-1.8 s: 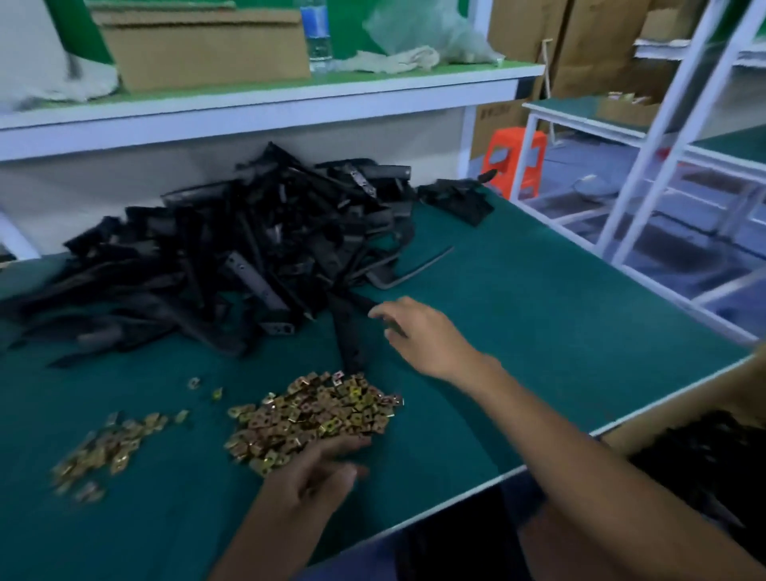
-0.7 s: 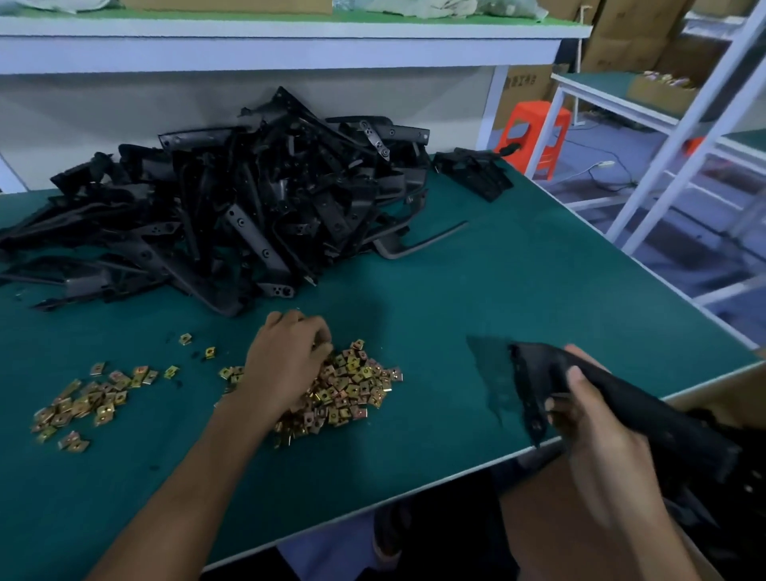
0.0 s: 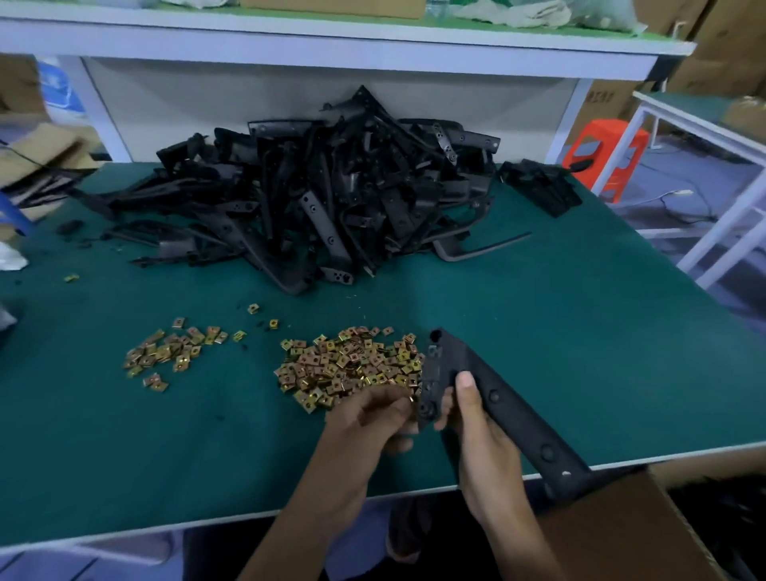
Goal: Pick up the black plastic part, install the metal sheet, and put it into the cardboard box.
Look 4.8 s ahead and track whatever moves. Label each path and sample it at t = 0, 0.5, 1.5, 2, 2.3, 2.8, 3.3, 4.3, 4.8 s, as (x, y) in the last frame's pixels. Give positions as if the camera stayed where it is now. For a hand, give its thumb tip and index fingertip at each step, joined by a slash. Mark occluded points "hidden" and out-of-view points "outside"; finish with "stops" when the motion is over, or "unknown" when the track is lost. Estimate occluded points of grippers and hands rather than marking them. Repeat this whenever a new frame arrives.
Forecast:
black plastic bracket: (503, 405) (495, 397) (507, 396) (504, 393) (506, 393) (504, 394) (502, 394) (492, 398) outside
small brass metal clip: (414, 399) (416, 402) (437, 395) (434, 392) (435, 395) (436, 401) (433, 401) (422, 410) hidden
small brass metal clip: hidden hidden hidden hidden (407, 350) (416, 362) (417, 361) (414, 369) hidden
left hand: (403, 403)/(412, 397) (416, 407)/(414, 385) (395, 334)/(392, 346) (392, 318)/(391, 314) (406, 353)/(411, 351) (412, 376)/(416, 361) stops
right hand: (467, 379)/(435, 407) (452, 376)/(437, 406) (465, 380)/(444, 396) (465, 367)/(449, 398) (467, 374)/(448, 400) (461, 376)/(439, 385) (464, 378)/(438, 396) (446, 380)/(430, 410) (699, 498)/(685, 500)

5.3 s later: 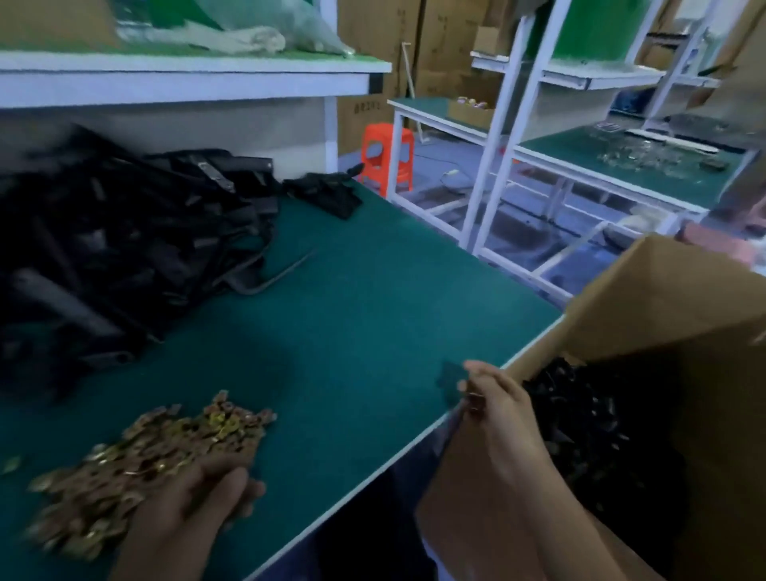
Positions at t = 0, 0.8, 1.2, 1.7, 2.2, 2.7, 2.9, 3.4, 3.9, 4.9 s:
black plastic bracket: (270, 280) (268, 254) (318, 306) (285, 403) (261, 405) stops
small brass metal clip: hidden hidden hidden hidden hidden hidden (182, 486) (192, 481) (195, 483) (207, 474)
left hand: (253, 467)/(262, 463) (121, 488)/(137, 478) (187, 380)/(189, 368) (180, 408)/(173, 413) (166, 470)/(173, 454) (186, 485)/(177, 460) (187, 490)/(175, 457) (194, 493)/(184, 458) (197, 478)/(197, 436) (126, 435)/(136, 419)
right hand: (471, 376)/(462, 371) (260, 258)/(263, 266) (301, 317)/(309, 319) (237, 423)/(230, 441) (228, 431)/(237, 419) (226, 435)/(242, 422) stops

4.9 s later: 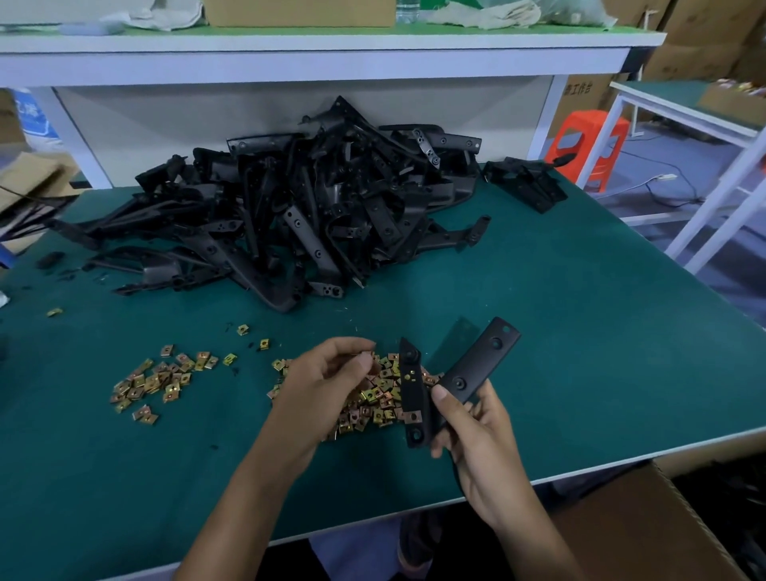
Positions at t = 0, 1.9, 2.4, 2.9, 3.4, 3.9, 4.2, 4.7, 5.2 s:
black plastic bracket: (445, 238) (445, 238) (445, 238) (462, 236) (477, 455) (474, 425) (467, 386) (496, 362) (491, 366)
right hand: (436, 392)/(442, 387) outside (508, 290)/(507, 277) (492, 217)/(495, 208) (465, 439)/(441, 378) (462, 466)/(459, 439) (469, 379)/(449, 360) (481, 361)/(472, 342) (474, 358)/(452, 344)

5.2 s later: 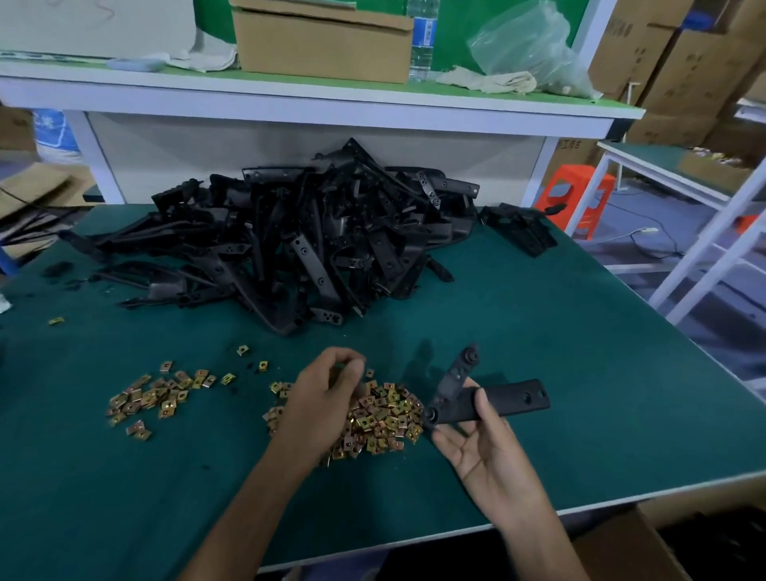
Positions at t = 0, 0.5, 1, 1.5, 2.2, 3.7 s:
black plastic bracket: (485, 401) (478, 403) (478, 403) (467, 403) (478, 403) (473, 404)
small brass metal clip: hidden hidden (416, 402) (409, 419) (416, 403) (415, 422)
left hand: (356, 359)/(366, 362) (418, 411)/(419, 394) (413, 411)/(416, 403) (407, 424)/(406, 416) (344, 367)/(345, 370) (408, 377)/(415, 374)
right hand: (470, 393)/(449, 378) (446, 418)/(438, 387) (440, 418)/(437, 388) (427, 421)/(436, 401) (440, 414)/(449, 395) (435, 423)/(439, 398)

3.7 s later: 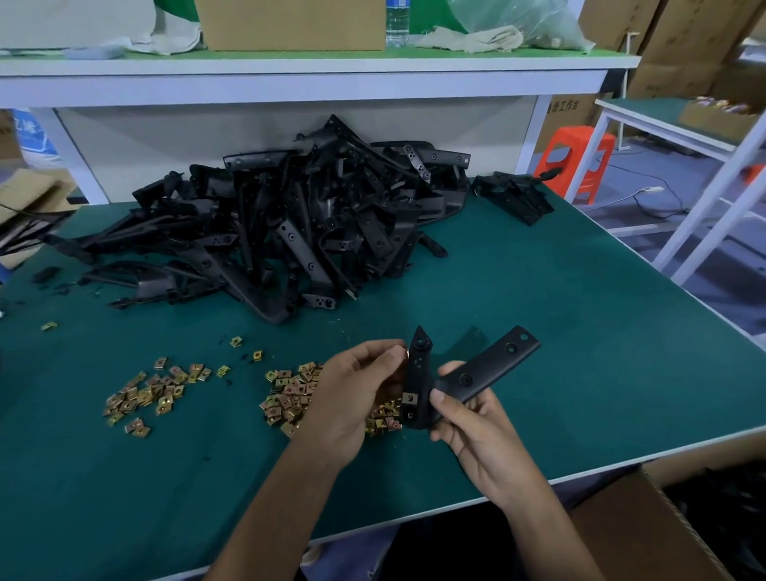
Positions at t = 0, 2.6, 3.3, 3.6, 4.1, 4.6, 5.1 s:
black plastic bracket: (373, 232) (369, 220) (444, 406) (480, 406) (489, 396) (486, 401) (487, 405)
small brass metal clip: hidden hidden hidden hidden hidden (404, 388) (419, 403)
left hand: (400, 355)/(407, 351) (524, 447)/(540, 441) (392, 421)/(412, 410) (384, 359)/(387, 396) (364, 344)/(363, 344) (399, 392)/(414, 417) (408, 396)/(424, 424)
right hand: (430, 399)/(433, 374) (374, 244)/(387, 229) (554, 472)/(493, 466) (462, 398)/(442, 381) (474, 388)/(447, 373) (452, 390)/(447, 358) (447, 395)/(445, 362)

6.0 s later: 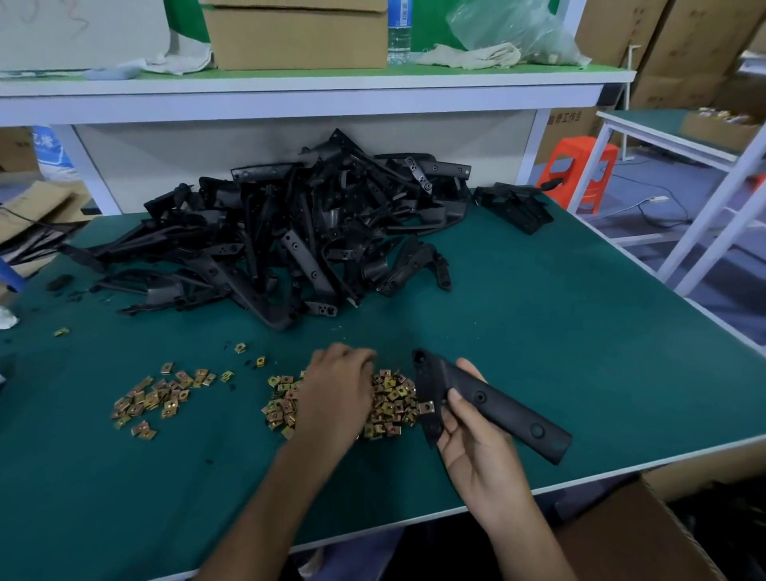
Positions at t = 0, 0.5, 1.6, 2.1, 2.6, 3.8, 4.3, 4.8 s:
black plastic bracket: (485, 401) (484, 400) (470, 404) (611, 477) hidden hidden hidden hidden
black plastic bracket: (409, 260) (409, 260) (409, 260) (409, 260) (409, 260) (531, 295) (527, 420) (485, 402)
small brass metal clip: (425, 407) (428, 409) (414, 428) (535, 486) hidden hidden hidden hidden
small brass metal clip: hidden hidden (402, 390) (524, 441) hidden hidden hidden hidden
left hand: (370, 358)/(371, 348) (375, 364)/(375, 361) (399, 395)/(394, 353) unknown
right hand: (445, 397)/(450, 361) (448, 394)/(448, 360) (431, 407)/(427, 371) (567, 469)/(566, 430) outside (505, 290)/(497, 284) (492, 413)/(481, 396) (456, 397)/(457, 380)

